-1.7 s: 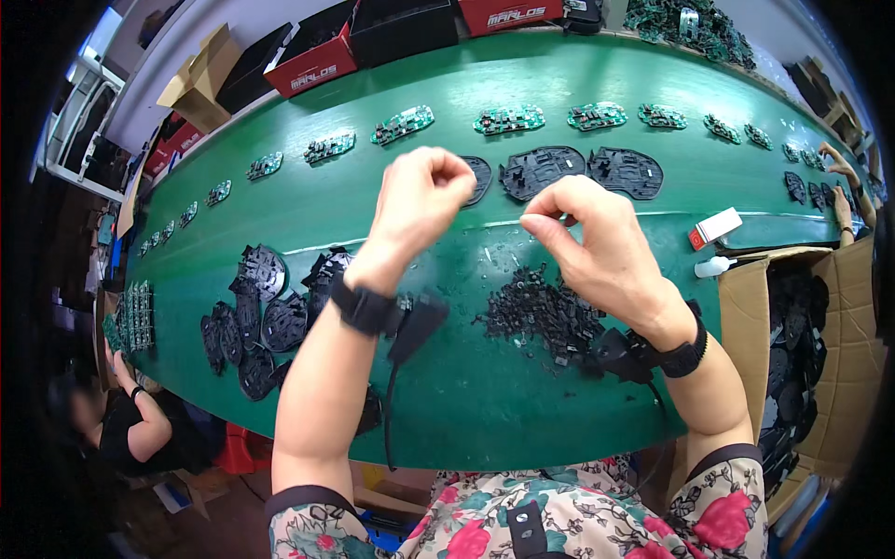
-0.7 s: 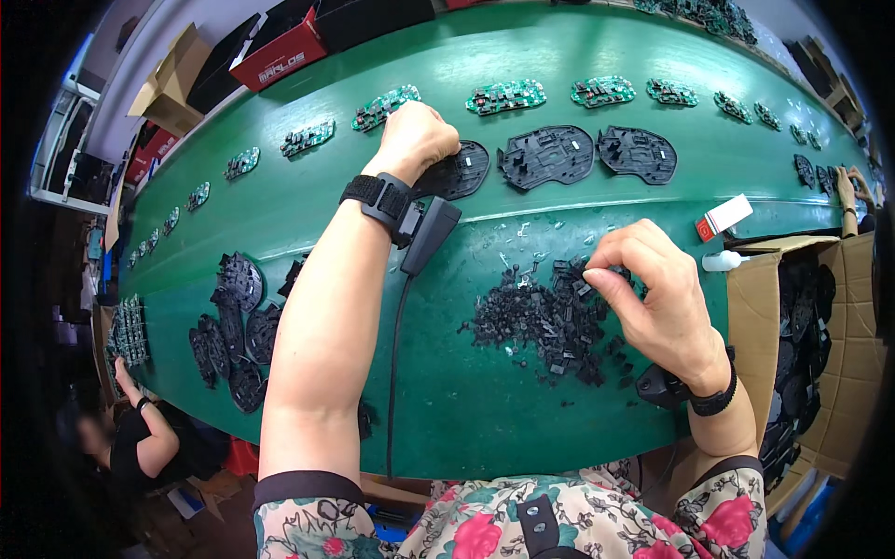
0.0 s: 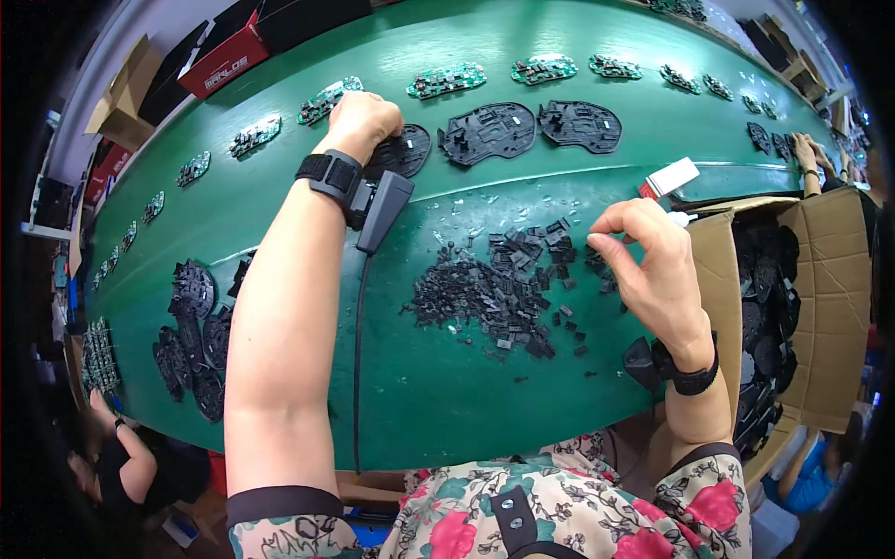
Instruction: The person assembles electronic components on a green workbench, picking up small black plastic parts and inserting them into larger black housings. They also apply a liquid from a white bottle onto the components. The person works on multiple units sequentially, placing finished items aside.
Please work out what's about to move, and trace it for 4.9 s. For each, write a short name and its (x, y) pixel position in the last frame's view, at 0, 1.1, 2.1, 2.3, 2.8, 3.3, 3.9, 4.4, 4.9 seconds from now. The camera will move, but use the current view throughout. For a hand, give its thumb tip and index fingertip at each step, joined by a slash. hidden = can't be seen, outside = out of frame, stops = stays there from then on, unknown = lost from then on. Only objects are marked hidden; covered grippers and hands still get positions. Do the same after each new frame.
black mouse base housing: hidden (262, 303) (330, 256) (342, 250) (336, 218) (344, 170) (332, 176) stops
left hand: (389, 131)/(389, 123) (257, 314)/(240, 298) (283, 227)/(270, 241) (296, 232)/(280, 238) (310, 256)/(296, 218) (313, 200)/(304, 168) (328, 233)/(313, 197) (348, 287)/(335, 254) (379, 250)/(384, 205)
right hand: (599, 240)/(607, 233) (577, 186)/(571, 180) (426, 124)/(430, 112) (425, 127)/(433, 112) (445, 116)/(445, 105) (450, 243)/(445, 234) (460, 242)/(452, 234) (452, 234)/(446, 228) (394, 206)/(382, 200)

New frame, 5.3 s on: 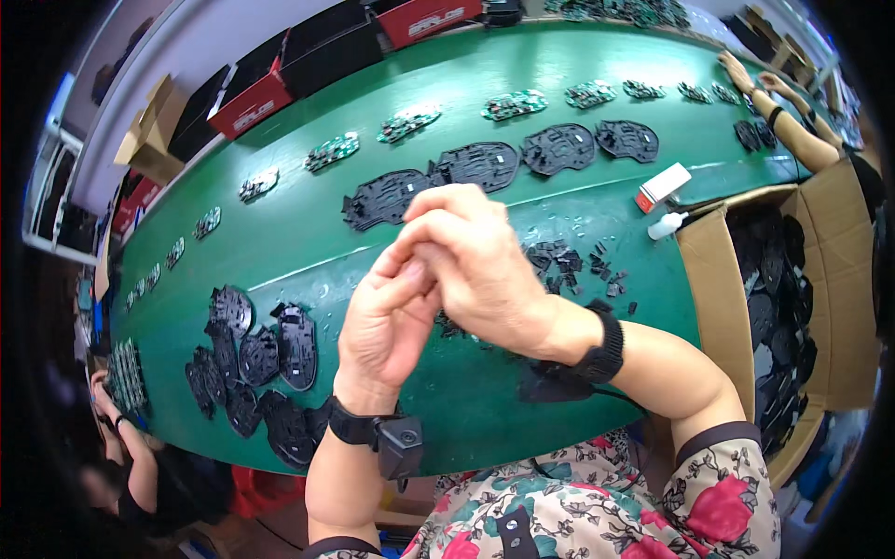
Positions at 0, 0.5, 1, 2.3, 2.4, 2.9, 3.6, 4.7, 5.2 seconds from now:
black mouse base housing: (296, 345) (296, 345) hidden hidden hidden hidden (287, 341) (333, 221) (339, 218)
left hand: (415, 262)/(424, 226) (389, 259)/(396, 245) (387, 181)/(384, 177) (411, 173)/(400, 168) (403, 169)/(400, 167) (312, 244)/(318, 243) (278, 319)/(276, 295) (301, 221)/(290, 226) (313, 224)/(293, 215)
right hand: (423, 249)/(416, 245) (401, 243)/(396, 235) (445, 167)/(445, 163) (532, 191)/(529, 184) (552, 189)/(550, 180) (582, 246)/(589, 243) (426, 160)/(427, 157) (426, 170)/(436, 161) (439, 156)/(441, 148)

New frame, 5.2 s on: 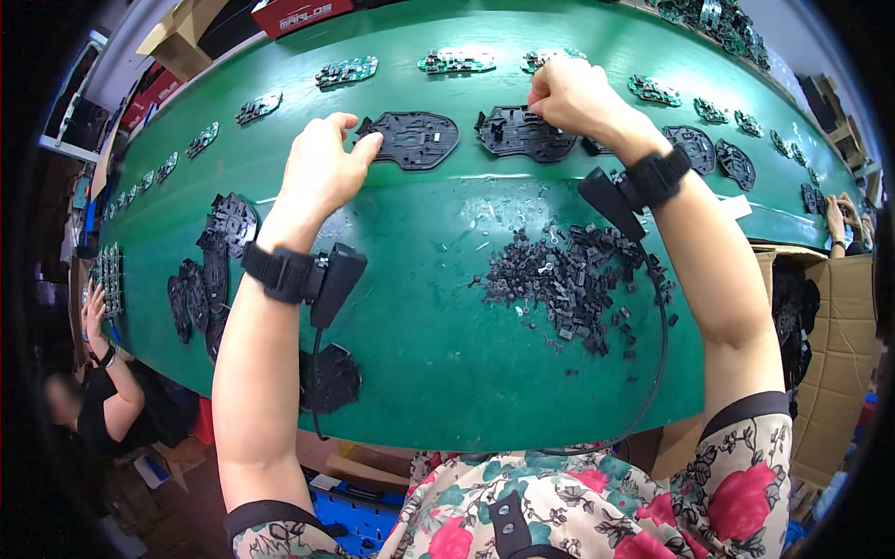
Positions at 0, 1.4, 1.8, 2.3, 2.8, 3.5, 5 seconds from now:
black mouse base housing: (411, 140) (446, 140) stops
left hand: (377, 140)/(350, 125) (427, 221)/(455, 223) (416, 208)/(444, 217) (453, 162)/(451, 164) (431, 123)/(426, 121) (427, 122)/(419, 119) (428, 77)/(420, 76)
right hand: (538, 107)/(541, 99) (465, 237)/(451, 227) (469, 216)/(453, 206) (505, 186)/(502, 167) (550, 222)/(548, 211) (588, 244)/(587, 234) (622, 244)/(626, 237)

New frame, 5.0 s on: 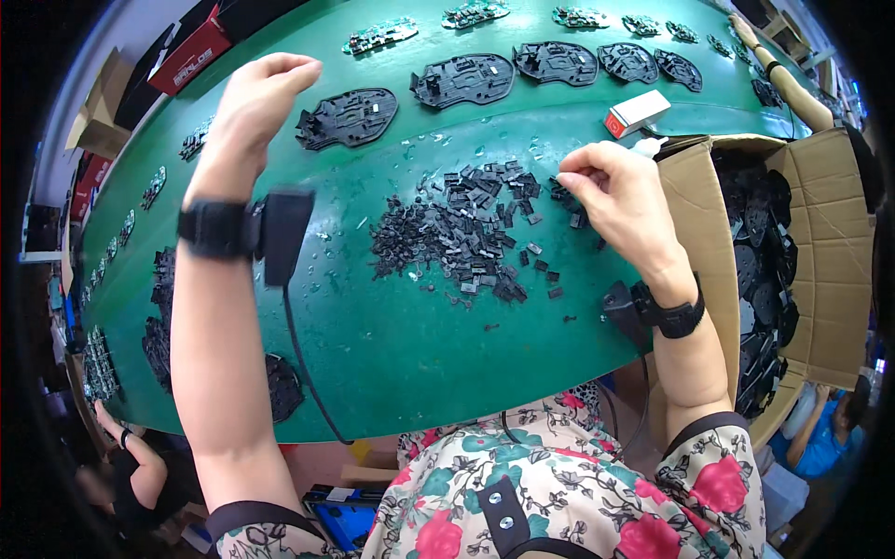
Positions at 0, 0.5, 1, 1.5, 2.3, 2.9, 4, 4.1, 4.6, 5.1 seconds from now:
black mouse base housing: (282, 387) (282, 387) (288, 362) (305, 273) (299, 152) (282, 156) stops
left hand: (317, 67)/(313, 69) (242, 375)/(233, 367) (311, 364)/(295, 349) (302, 245)/(294, 239) (275, 148)/(257, 159) (336, 206)/(329, 196) (394, 262)/(388, 233) (391, 259)/(393, 225) (313, 241)/(308, 225) (327, 221)/(320, 218)
right hand: (568, 176)/(570, 169) (566, 170)/(567, 161) (559, 153)/(560, 150) (456, 110)/(449, 107) (405, 93)/(409, 82) (406, 79)/(415, 71) (438, 212)/(441, 206) (436, 216)/(439, 209) (429, 218)/(432, 213) (417, 231)/(420, 226)

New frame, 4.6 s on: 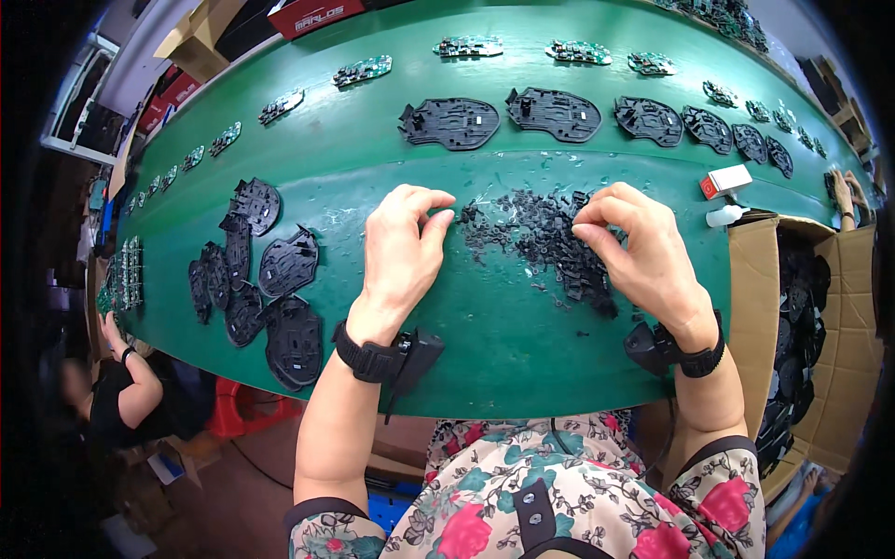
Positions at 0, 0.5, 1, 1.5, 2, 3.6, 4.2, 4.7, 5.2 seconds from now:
left hand: (446, 217)/(445, 200) (460, 203)/(453, 197) (452, 208)/(446, 198) (430, 198)/(425, 192) (443, 215)/(435, 210) (473, 115)/(470, 111) (476, 114)/(474, 108) (401, 112)/(393, 112) (276, 373)/(258, 352)
right hand: (584, 228)/(587, 225) (570, 237)/(573, 234) (553, 240)/(555, 236) (521, 228)/(527, 223) (516, 228)/(522, 224) (562, 213)/(565, 207) (581, 210)/(585, 203) (623, 223)/(625, 213) (591, 228)/(597, 212)

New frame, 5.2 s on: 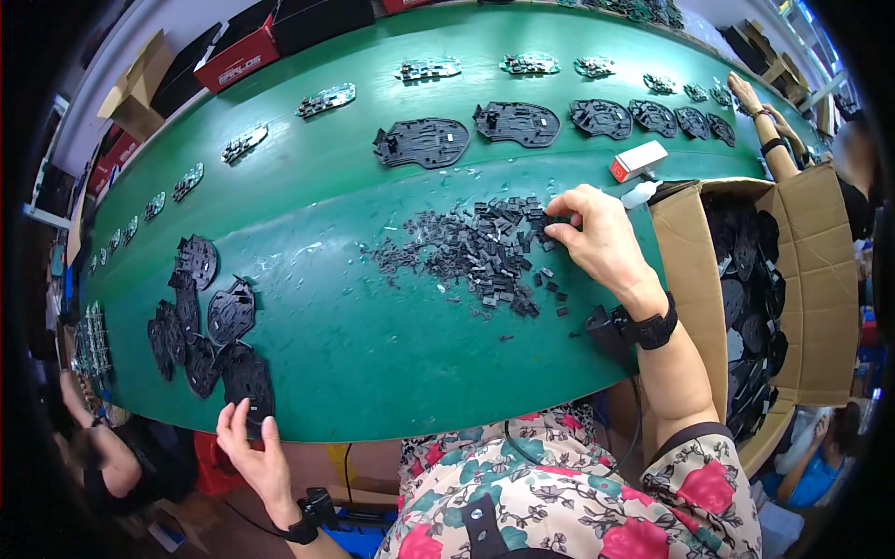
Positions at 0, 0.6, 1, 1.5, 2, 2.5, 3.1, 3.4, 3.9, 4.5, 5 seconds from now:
black mouse base housing: (248, 384) (313, 302) (310, 277) (315, 271) (304, 184) (338, 159) (341, 152) stops
left hand: (266, 421)/(243, 403) (338, 361)/(323, 327) (351, 311)/(324, 267) (340, 256)/(335, 222) (282, 175)/(268, 156) (322, 159)/(295, 152) (382, 243)/(378, 237) (381, 243)/(381, 233) (378, 222)/(385, 224) (367, 158)/(361, 157) (366, 142)/(360, 141)
right hand: (553, 229)/(557, 213) (563, 217)/(559, 209) (464, 119)/(456, 110) (448, 121)/(442, 100) (457, 125)/(460, 106) (464, 114)/(464, 106) (486, 214)/(495, 208) (482, 226)/(487, 219) (393, 234)/(396, 232) (420, 188)/(425, 185) (481, 224)/(484, 217)

